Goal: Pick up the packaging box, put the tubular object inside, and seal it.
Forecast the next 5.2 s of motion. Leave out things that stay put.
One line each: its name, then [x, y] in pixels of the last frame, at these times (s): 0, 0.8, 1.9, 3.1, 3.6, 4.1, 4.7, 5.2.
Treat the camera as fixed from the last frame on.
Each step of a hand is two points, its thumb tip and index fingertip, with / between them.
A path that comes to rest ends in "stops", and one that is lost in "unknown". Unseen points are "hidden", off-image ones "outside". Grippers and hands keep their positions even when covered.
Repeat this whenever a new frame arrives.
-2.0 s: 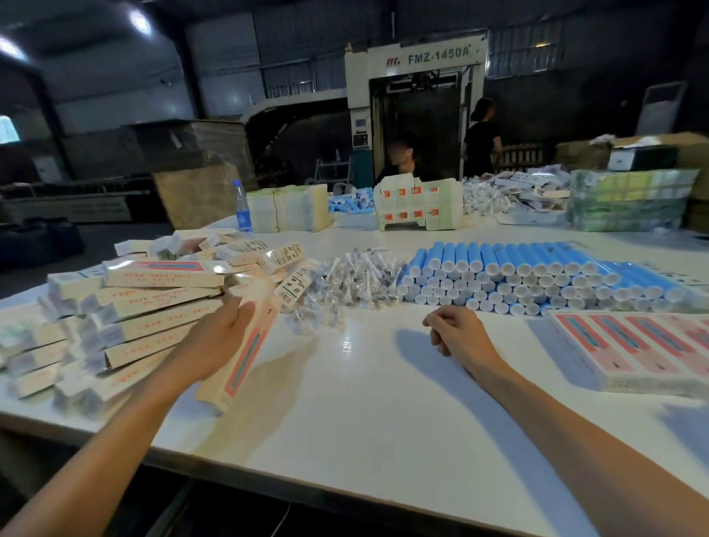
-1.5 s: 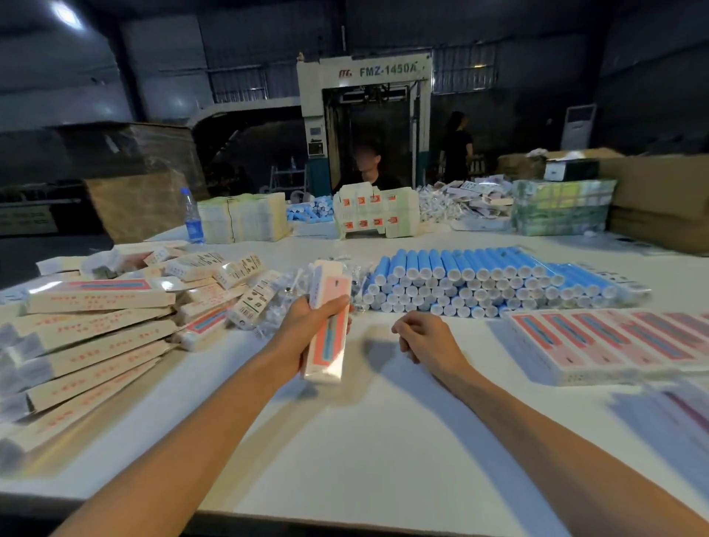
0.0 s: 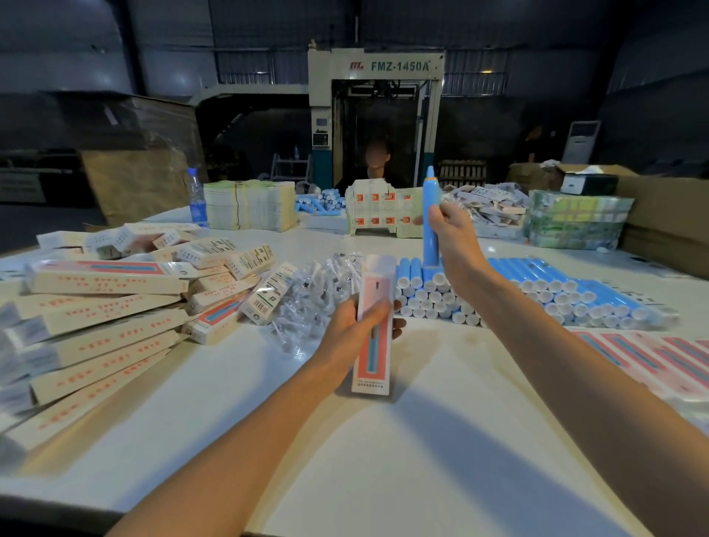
pink and white packaging box: [374, 330] [376, 336] [287, 309] [379, 337] [389, 342] [389, 339] [409, 341] [415, 340]
blue tube: [431, 219] [403, 243] hidden hidden hidden hidden hidden hidden
wrapped white brush head: hidden hidden hidden [427, 250] [389, 257] hidden hidden hidden
left hand: [384, 299]/[386, 296] [392, 302]/[390, 299] [284, 279]/[276, 281] [389, 303]/[384, 295] [406, 306]/[397, 295] [402, 302]/[386, 286] [420, 303]/[404, 274] [428, 304]/[417, 275]
right hand: [431, 211]/[419, 220] [398, 230]/[412, 198] [347, 323]/[332, 306] [426, 247]/[442, 220] [393, 261]/[389, 241] [404, 288]/[407, 263] [418, 296]/[412, 280] [432, 290]/[429, 289]

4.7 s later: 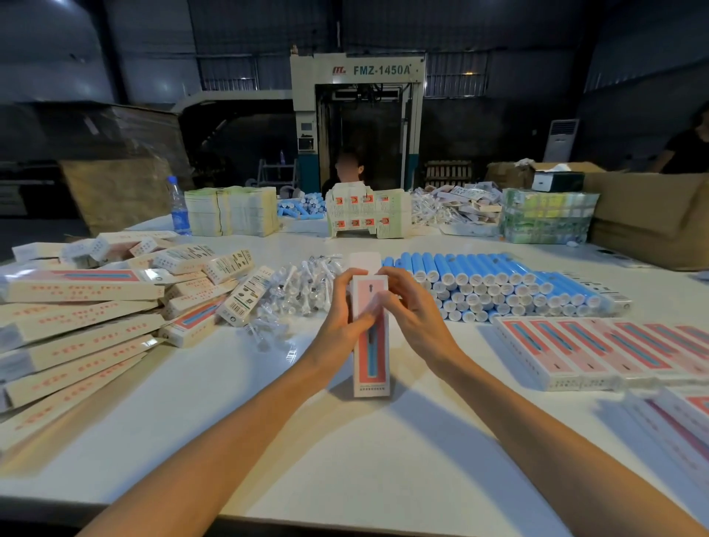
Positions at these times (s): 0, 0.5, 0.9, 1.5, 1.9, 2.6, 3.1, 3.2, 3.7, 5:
pink and white packaging box: [371, 334] [379, 333] [381, 338] [383, 340] [381, 341] [382, 348] [369, 348] [369, 343] [368, 348] [389, 320]
left hand: [380, 298]/[365, 272] [390, 299]/[379, 273] [393, 305]/[386, 277] [398, 305]/[391, 275] [398, 310]/[382, 281] [401, 308]/[399, 279] [384, 300]/[379, 280] [380, 299]/[372, 273] [372, 285]/[374, 276] [369, 298]/[363, 298]
right hand: [378, 292]/[373, 277] [392, 286]/[390, 285] [400, 268]/[395, 269] [405, 257]/[386, 266] [399, 279]/[394, 276] [405, 287]/[401, 283] [392, 292]/[385, 279] [387, 294]/[381, 276] [393, 283]/[383, 282] [384, 342]/[393, 299]

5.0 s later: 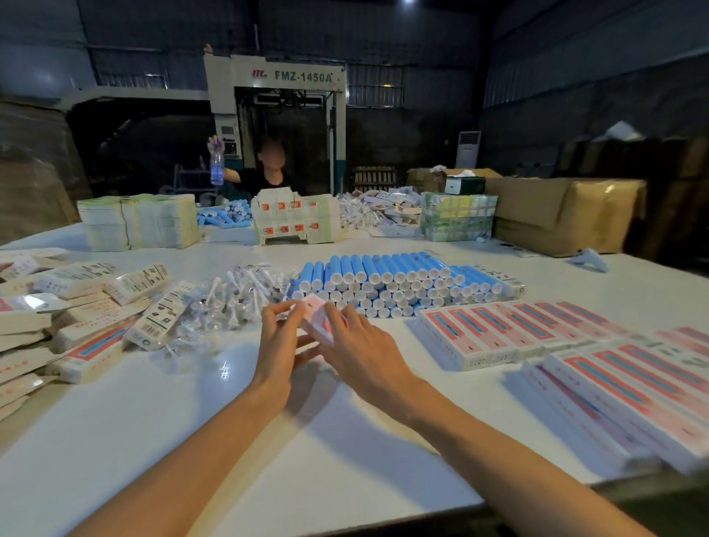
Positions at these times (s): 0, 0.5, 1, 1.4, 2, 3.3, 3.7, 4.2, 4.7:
pink and white packaging box: [321, 323] [554, 264] [578, 310] hidden hidden hidden hidden hidden [558, 309]
pink and white packaging box: [24, 311] [24, 311] [24, 311] [24, 311] [24, 311] [268, 324] [266, 325] [286, 331] [289, 338]
blue tube: hidden hidden hidden hidden hidden hidden hidden [334, 216] [309, 238]
left hand: [300, 304]/[295, 304] [348, 348]/[353, 337] [348, 350]/[359, 347] [352, 344]/[355, 349] [160, 336]/[152, 317] [264, 296]/[269, 304] [271, 303]/[275, 301] [294, 316]/[287, 303] [303, 315]/[295, 303]
right hand: [317, 346]/[324, 303] [529, 269]/[546, 261] [556, 308]/[575, 300] [503, 258]/[512, 253] [331, 334]/[320, 339] [334, 253]/[345, 254] [335, 270]/[335, 260] [332, 220]/[323, 229] [295, 244]/[325, 195]

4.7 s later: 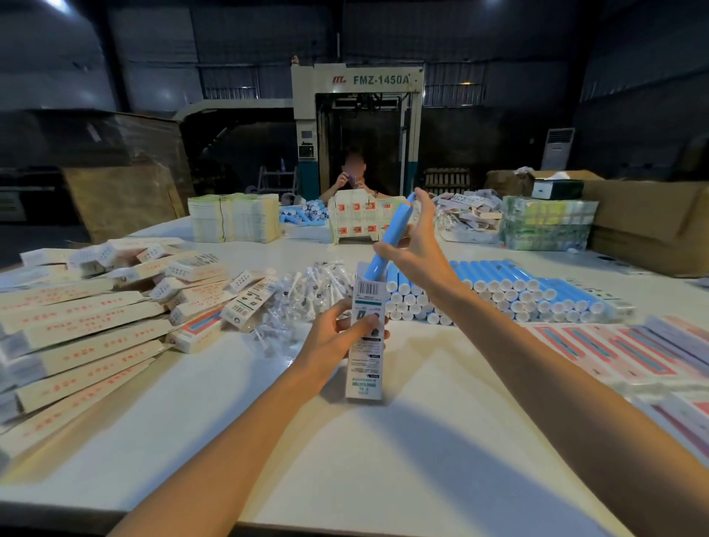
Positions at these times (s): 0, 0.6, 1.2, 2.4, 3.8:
pink and white packaging box: [367, 337] [339, 330] [264, 310] [372, 337] [369, 338]
left hand: [380, 316]/[370, 304] [344, 305]/[344, 296] [249, 292]/[251, 294] [383, 319]/[374, 309] [381, 315]/[366, 280]
right hand: [375, 245]/[408, 197] [365, 272]/[358, 257] [299, 344]/[289, 342] [367, 264]/[372, 241] [389, 267]/[390, 264]

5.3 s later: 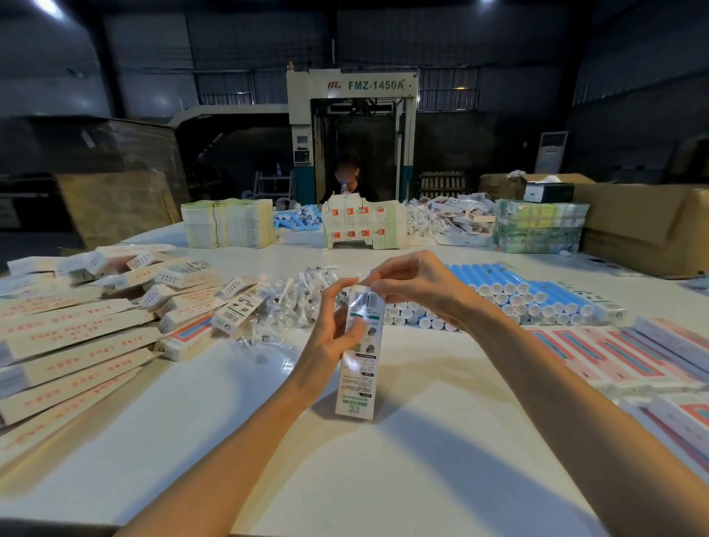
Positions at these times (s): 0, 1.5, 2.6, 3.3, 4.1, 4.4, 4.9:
pink and white packaging box: [361, 352] [413, 321] outside hidden hidden hidden hidden
left hand: [364, 318]/[350, 279] [359, 329]/[348, 304] [372, 361]/[390, 365] [300, 326]/[307, 319] [139, 332]/[134, 305] [132, 320]/[105, 298] [195, 302]/[170, 254]
right hand: [372, 286]/[368, 286] [401, 296]/[399, 302] [582, 287]/[598, 283] [390, 342]/[388, 349] [381, 341]/[379, 350] stops

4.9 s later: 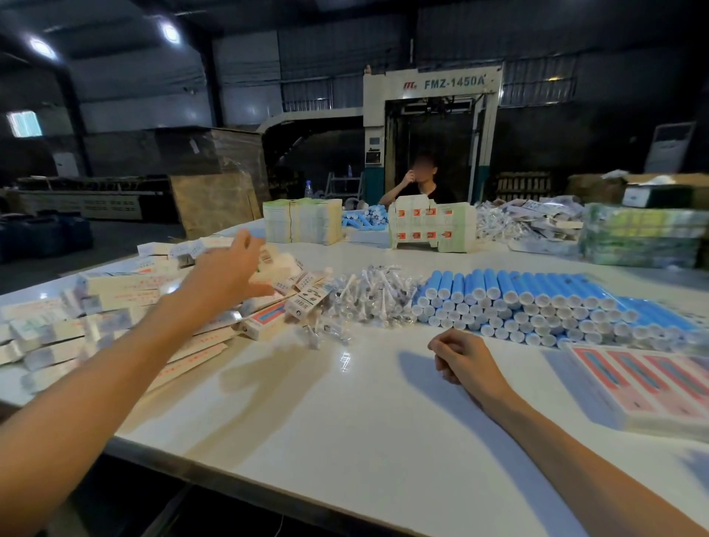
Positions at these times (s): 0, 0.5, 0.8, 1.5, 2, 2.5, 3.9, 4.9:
pink and white packaging box: [271, 269] [370, 342] [386, 343] [384, 338] [382, 336] [386, 339] [345, 323] [397, 344]
blue tube: hidden hidden hidden hidden [452, 236] [415, 251] hidden hidden
left hand: [271, 288]/[254, 245] [403, 302]/[388, 303] [383, 313]/[396, 311] [395, 313]/[389, 298] [397, 312]/[390, 293] [403, 313]/[398, 295] [351, 288]/[347, 283] [418, 313]/[408, 293]
right hand: [434, 346]/[431, 354] [444, 333]/[440, 342] [490, 266]/[493, 268] [468, 284]/[474, 262] [450, 236]/[484, 188] [410, 245]/[429, 204] [390, 312]/[379, 293] [417, 234]/[425, 218]

